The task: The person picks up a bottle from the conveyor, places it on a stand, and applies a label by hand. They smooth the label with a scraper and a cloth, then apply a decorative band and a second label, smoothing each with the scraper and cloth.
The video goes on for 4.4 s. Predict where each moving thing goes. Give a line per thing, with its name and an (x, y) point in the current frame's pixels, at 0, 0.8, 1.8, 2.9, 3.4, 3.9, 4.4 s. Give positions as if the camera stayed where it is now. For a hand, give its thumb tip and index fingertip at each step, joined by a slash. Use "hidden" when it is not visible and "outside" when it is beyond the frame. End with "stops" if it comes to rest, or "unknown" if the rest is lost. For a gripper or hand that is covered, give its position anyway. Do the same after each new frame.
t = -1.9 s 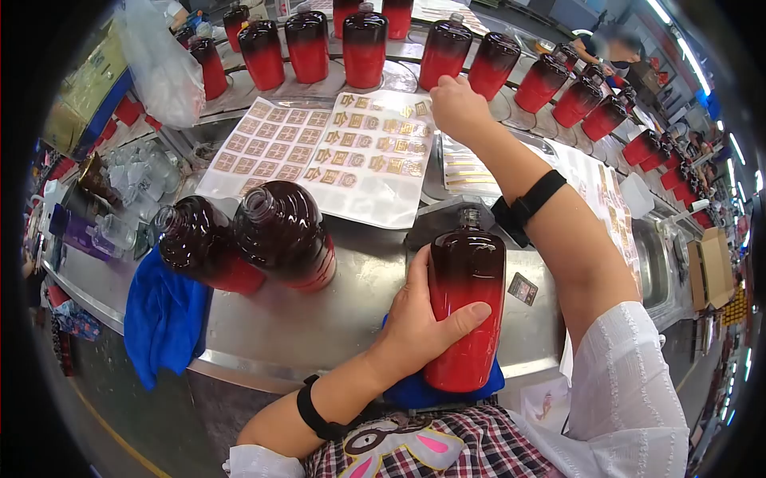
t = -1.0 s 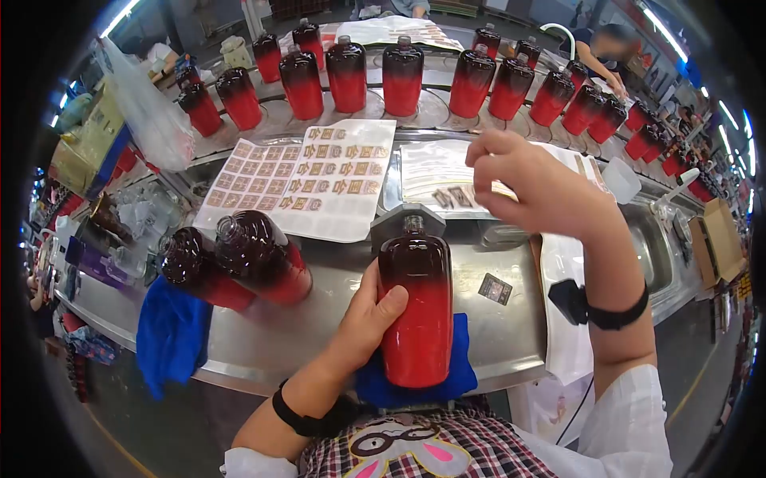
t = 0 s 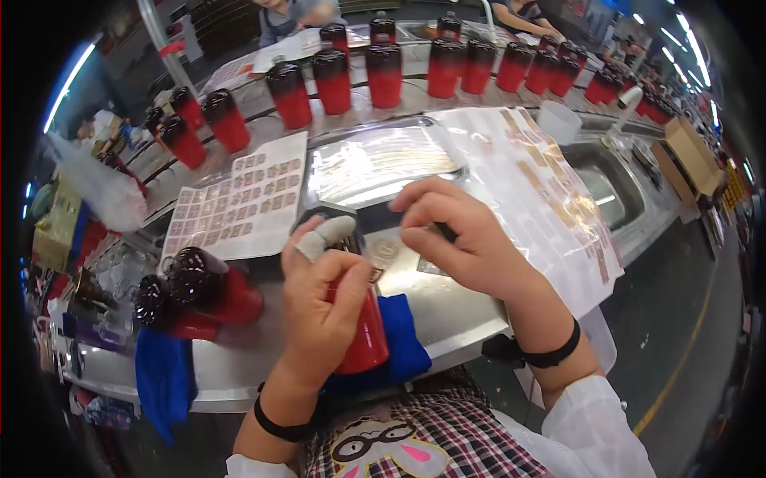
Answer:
red and black bottle: (358, 308) (339, 297) stops
gold logo decal with two large characters: (381, 257) (503, 182) (336, 277) stops
left hand: (364, 271)/(363, 269) (324, 284)/(297, 245) (320, 294)/(292, 250) stops
right hand: (407, 237)/(413, 231) (504, 170)/(506, 167) (331, 252)/(340, 244) (323, 247)/(336, 234) stops

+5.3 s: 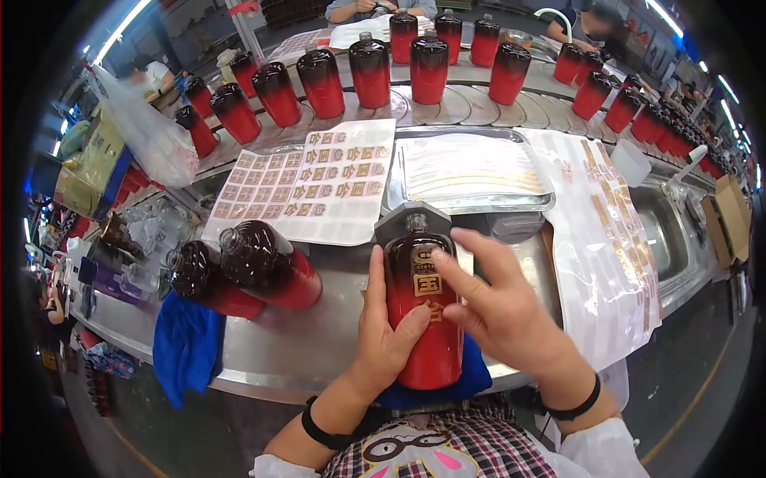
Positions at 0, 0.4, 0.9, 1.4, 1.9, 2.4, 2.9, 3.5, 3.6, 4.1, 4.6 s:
green scraper: hidden hidden (443, 253) (462, 254) (465, 254) (490, 278) (476, 242) (469, 281) (470, 282) (468, 285) (474, 289)
left hand: (424, 308)/(378, 248) (423, 305)/(377, 247) (426, 304)/(380, 248) (447, 346)/(412, 245) (446, 337)/(415, 248) (439, 316)/(436, 237) (417, 337)/(394, 260) (442, 341)/(441, 277) (452, 331)/(450, 268) (420, 321)/(407, 270) (457, 310)/(455, 254)
right hand: (448, 308)/(438, 257) (437, 305)/(431, 249) (433, 244)/(437, 216) (456, 236)/(459, 221) (463, 237)/(466, 224) (490, 257)/(489, 242) (471, 229)/(476, 212) (471, 259)/(466, 254) (470, 260)/(465, 254) (465, 267)/(464, 258) (472, 268)/(467, 262)

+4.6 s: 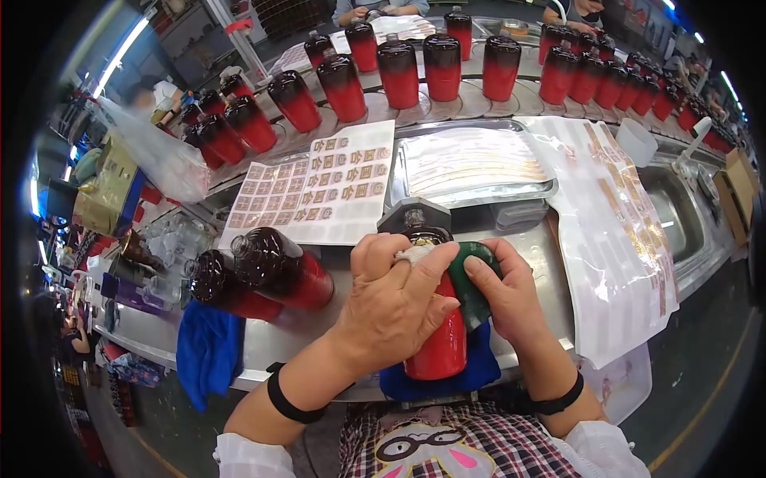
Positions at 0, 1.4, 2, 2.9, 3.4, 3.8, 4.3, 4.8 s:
green scraper: (473, 280) (462, 286) (469, 295) (461, 226) (556, 234) (529, 240) (492, 247) (453, 255)
left hand: (451, 299)/(445, 245) (436, 341)/(412, 268) (435, 362)/(446, 301) (409, 367)/(393, 304) (421, 349)/(398, 274) (439, 365)/(424, 299) (448, 377)/(437, 313) (429, 362)/(420, 292)
right hand: (468, 258)/(465, 253) (460, 275)/(459, 265) (471, 276)/(463, 272) (460, 234)/(465, 218) (561, 241)/(551, 222) (572, 214)/(553, 196) (570, 278)/(566, 241) (454, 240)/(458, 215)

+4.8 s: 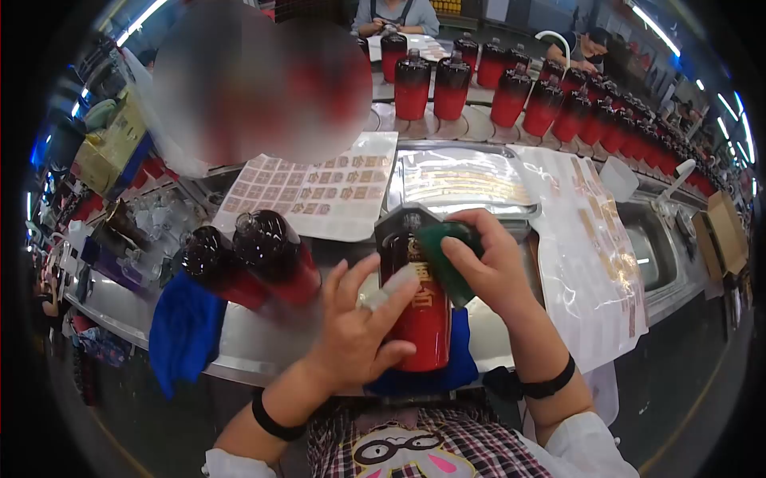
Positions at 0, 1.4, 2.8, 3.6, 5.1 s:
gold logo decal with two large characters: (420, 274) (407, 283) (422, 270) stops
gold small-text decal: hidden (555, 184) (518, 153) (438, 298) (421, 351)
left hand: (421, 348)/(417, 283) (391, 343)/(368, 291) (383, 319)/(367, 278) (414, 299)/(419, 290) (402, 345)/(390, 347)
right hand: (450, 242)/(454, 221) (566, 193)/(551, 191) (528, 156)/(530, 148) (453, 311)/(453, 305) (443, 349)/(453, 341)

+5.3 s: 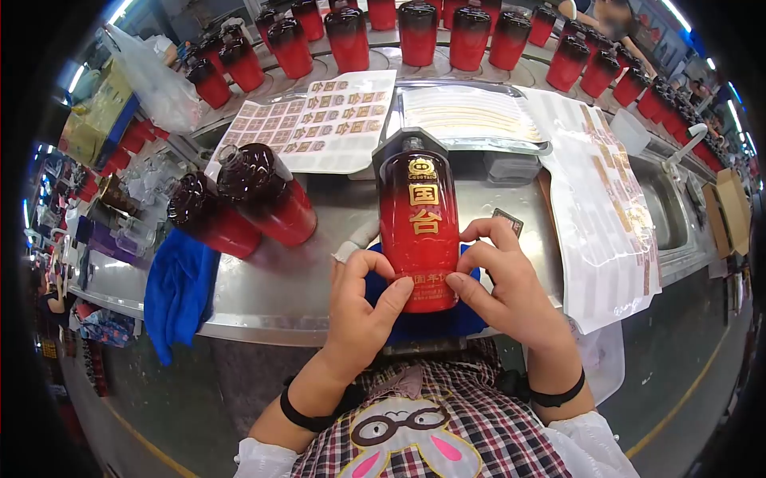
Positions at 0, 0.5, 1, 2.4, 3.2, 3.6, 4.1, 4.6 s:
green scraper: hidden hidden hidden hidden hidden hidden (484, 280) (468, 302)
left hand: (405, 282)/(388, 277) (399, 277)/(380, 253) (403, 282)/(379, 248) (406, 285)/(380, 248) (405, 283)/(380, 248) (404, 284)/(381, 247) (404, 282)/(379, 248) (440, 341)/(434, 301)
right hand: (453, 282)/(466, 274) (452, 283)/(466, 277) (450, 285)/(465, 275) (451, 287)/(467, 271) (450, 289)/(467, 270) (453, 290)/(465, 268) (485, 269)/(491, 257) (469, 287)/(474, 273)

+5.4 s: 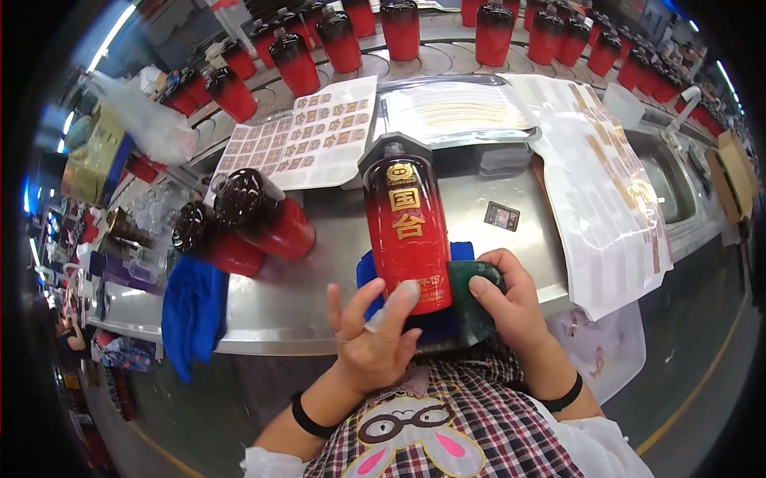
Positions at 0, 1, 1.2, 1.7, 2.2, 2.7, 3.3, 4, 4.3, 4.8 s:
green scraper: (474, 295) (487, 274) (477, 266) (465, 267) stops
left hand: (417, 330)/(408, 295) (381, 308)/(357, 256) (393, 290)/(368, 236) (406, 284)/(368, 232) stops
right hand: (469, 282)/(472, 269) (492, 269)/(486, 242) (484, 257)/(467, 225) (431, 287)/(450, 217) (439, 284)/(449, 215) (441, 284)/(449, 216) (443, 283)/(449, 215) (437, 288)/(447, 215) stops

